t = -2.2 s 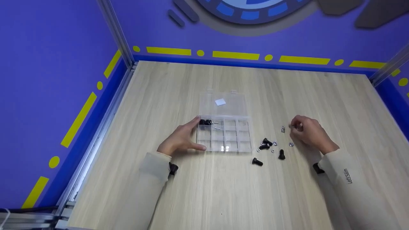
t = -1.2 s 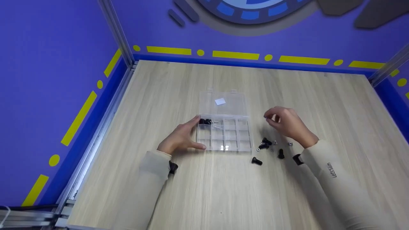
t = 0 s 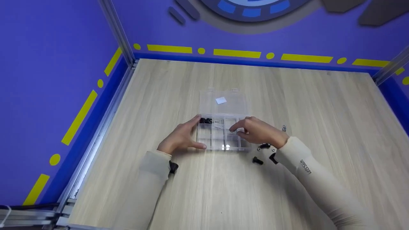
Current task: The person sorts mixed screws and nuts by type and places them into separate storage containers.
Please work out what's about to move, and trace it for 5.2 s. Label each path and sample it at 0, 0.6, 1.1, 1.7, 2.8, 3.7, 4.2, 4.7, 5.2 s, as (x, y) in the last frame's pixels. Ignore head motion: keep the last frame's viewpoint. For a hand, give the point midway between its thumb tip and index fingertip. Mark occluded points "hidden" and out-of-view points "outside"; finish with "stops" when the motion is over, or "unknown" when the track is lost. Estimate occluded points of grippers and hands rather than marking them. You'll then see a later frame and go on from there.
pair of silver hex nuts: (284, 129) (284, 129) (284, 129) hidden (284, 130) (284, 130) (273, 127) (258, 124) (244, 125)
right hand: (236, 135) (234, 136) (233, 136) (257, 122) (286, 133) (285, 132) (276, 130) (259, 128) (245, 128)

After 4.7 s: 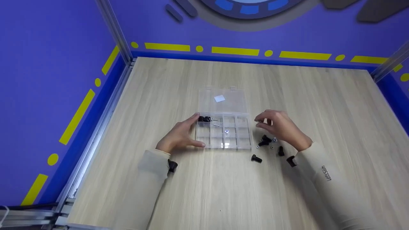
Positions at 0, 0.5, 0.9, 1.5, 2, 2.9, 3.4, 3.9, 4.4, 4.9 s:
pair of silver hex nuts: (257, 122) (243, 123) (235, 125) (228, 129) stops
right hand: (257, 126) (243, 126) (235, 129) (229, 132) (229, 133) (247, 123) (281, 133) (289, 144) stops

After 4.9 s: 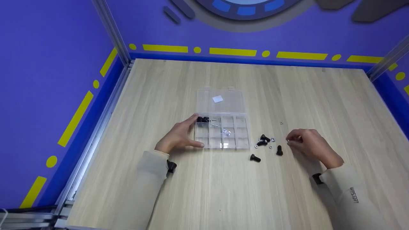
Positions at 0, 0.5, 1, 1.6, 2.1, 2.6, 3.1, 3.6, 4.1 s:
silver hex nut: (288, 141) (279, 132) (257, 128) (236, 126) (227, 131) stops
right hand: (289, 144) (280, 135) (259, 132) (240, 130) (235, 132) (234, 134) (234, 133) (237, 130) (264, 126)

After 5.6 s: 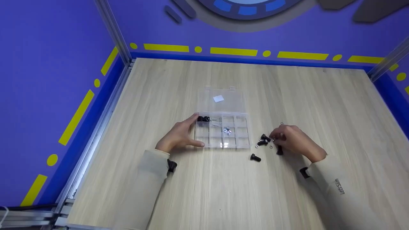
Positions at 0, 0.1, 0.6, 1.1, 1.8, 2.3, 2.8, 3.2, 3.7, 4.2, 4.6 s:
silver hex nut: (272, 139) (272, 139) (272, 139) (272, 139) (274, 137) (275, 136) (274, 134) (270, 131) (262, 125) (245, 125) (234, 127)
right hand: (274, 142) (274, 142) (274, 142) (274, 141) (276, 141) (279, 141) (276, 138) (272, 134) (265, 128) (248, 129) (236, 131)

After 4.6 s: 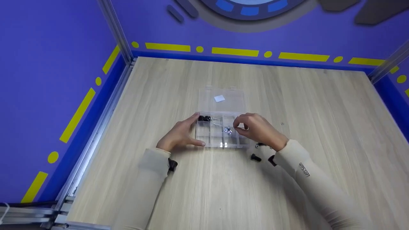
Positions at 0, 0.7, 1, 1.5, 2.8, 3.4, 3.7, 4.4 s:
right hand: (237, 131) (233, 133) (233, 134) (234, 133) (277, 123) (284, 126) stops

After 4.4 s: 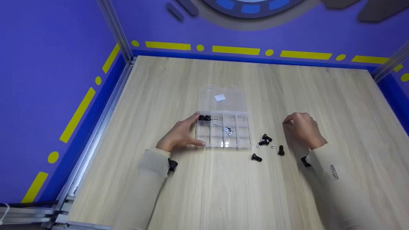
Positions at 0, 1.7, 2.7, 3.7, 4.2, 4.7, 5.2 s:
tiny silver nut: (284, 123) (284, 123) (285, 123) (285, 119) (282, 120) (278, 119) (267, 121)
right hand: (287, 125) (288, 126) (287, 126) (287, 123) (285, 124) (282, 123) (270, 124)

